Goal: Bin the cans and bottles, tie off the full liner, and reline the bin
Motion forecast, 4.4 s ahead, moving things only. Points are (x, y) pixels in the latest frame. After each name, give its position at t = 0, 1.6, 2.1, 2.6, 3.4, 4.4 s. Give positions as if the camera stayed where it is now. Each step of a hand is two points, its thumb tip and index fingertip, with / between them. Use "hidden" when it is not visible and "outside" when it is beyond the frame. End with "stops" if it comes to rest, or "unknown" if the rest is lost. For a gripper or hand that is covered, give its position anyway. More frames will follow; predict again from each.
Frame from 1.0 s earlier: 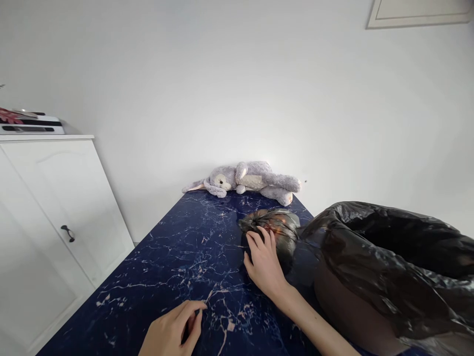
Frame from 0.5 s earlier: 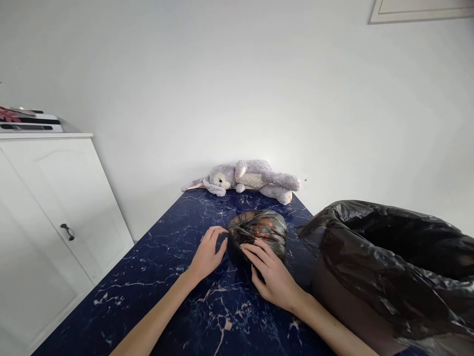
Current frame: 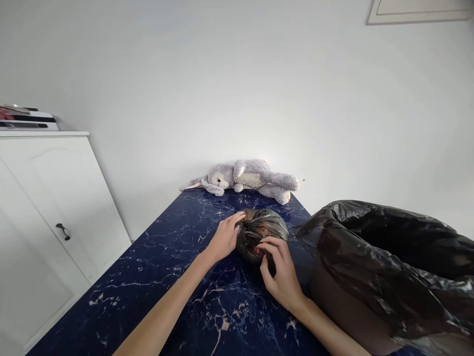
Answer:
small black plastic bag: (261, 234) (239, 253) (245, 253) (251, 254) (239, 255) (241, 251)
left hand: (239, 228)/(246, 216) (190, 226)/(183, 215) (231, 243)/(228, 234) (220, 249)/(221, 253) (226, 286)/(224, 281) (246, 273)/(254, 263)
right hand: (266, 257)/(257, 246) (280, 241)/(280, 237) (279, 240)/(274, 236) (291, 236)/(284, 231) (242, 270)/(227, 265) (271, 290)/(267, 244)

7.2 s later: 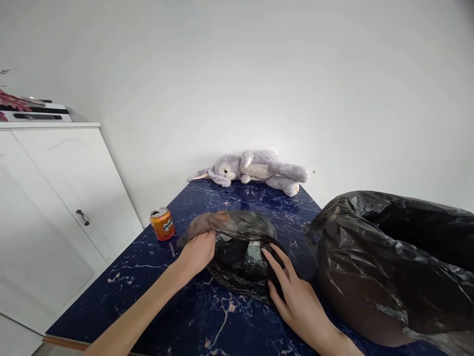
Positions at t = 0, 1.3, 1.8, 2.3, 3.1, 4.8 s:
small black plastic bag: (237, 249) (242, 249) (228, 256) (229, 254) (237, 249) (234, 261)
orange soda can: hidden (189, 271) (133, 250) (141, 241) stops
clear bottle with teal cap: hidden hidden hidden hidden (251, 258) (118, 252)
left hand: (210, 238)/(216, 237) (168, 302)/(187, 246) (151, 259)/(138, 245) (153, 247)/(126, 236) (232, 242)/(222, 239) (141, 264)/(119, 254)
right hand: (271, 279)/(262, 250) (273, 282)/(263, 252) (272, 283)/(262, 254) (272, 282)/(263, 252) (276, 282)/(267, 251) (277, 283)/(272, 257)

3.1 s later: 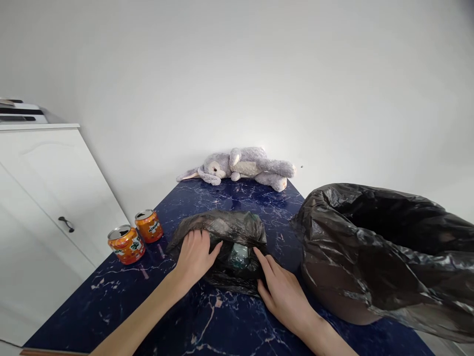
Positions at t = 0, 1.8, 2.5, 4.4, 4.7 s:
small black plastic bag: (224, 247) (222, 259) (226, 254) (231, 254) (230, 254)
clear bottle with teal cap: (238, 255) (100, 259) stops
left hand: (219, 241)/(210, 238) (126, 269)/(104, 260) (245, 257)/(236, 248) unknown
right hand: (262, 276)/(253, 247) (263, 278)/(259, 252) (254, 279)/(253, 254) (258, 273)/(262, 259) (258, 274)/(262, 260)

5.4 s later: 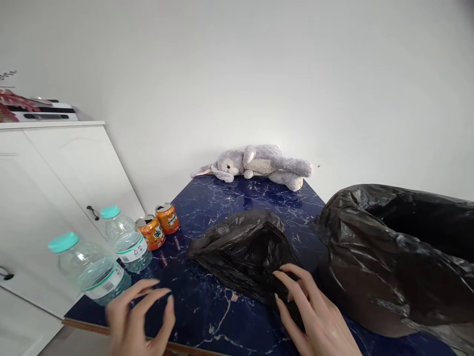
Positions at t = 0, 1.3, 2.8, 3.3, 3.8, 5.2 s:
small black plastic bag: (243, 253) (226, 282) (216, 282) (265, 276) (210, 272) (231, 286)
left hand: (168, 300)/(167, 288) (202, 281)/(216, 250) (231, 278)/(214, 212) (203, 256)/(204, 250) (221, 266)/(225, 243) outside/(192, 303)
right hand: (283, 297)/(274, 272) (291, 293)/(271, 267) (260, 294)/(261, 314) (385, 235)/(388, 237) (295, 258)/(291, 270) (270, 299)/(262, 263)

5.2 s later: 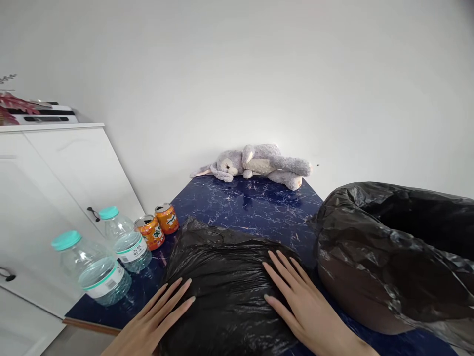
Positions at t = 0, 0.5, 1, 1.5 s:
small black plastic bag: (230, 287) (235, 288) (232, 267) (233, 266)
left hand: outside/(190, 304) (168, 289)/(179, 286) (226, 274)/(243, 264) (231, 266)/(237, 243)
right hand: (268, 298)/(260, 263) (295, 347)/(276, 315) (286, 272)/(279, 264) (255, 284)/(253, 256)

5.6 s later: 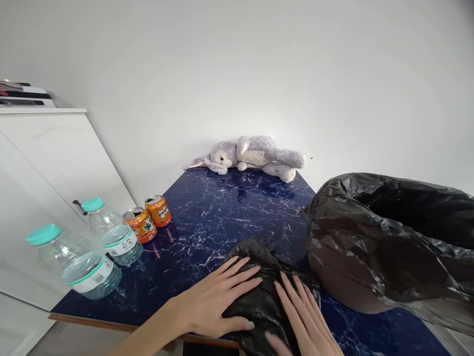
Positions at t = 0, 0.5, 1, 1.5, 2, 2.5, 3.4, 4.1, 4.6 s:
small black plastic bag: (265, 292) (268, 283) (269, 271) (267, 267) (257, 254) (257, 254) (274, 219) (287, 217) (287, 217)
left hand: (252, 333)/(266, 281) (241, 317)/(253, 281) (250, 251)/(254, 227) (246, 262)/(259, 242) (214, 278)/(224, 253) (207, 284)/(215, 258) (206, 283)/(213, 258) (204, 282)/(212, 259) (201, 281)/(204, 256)

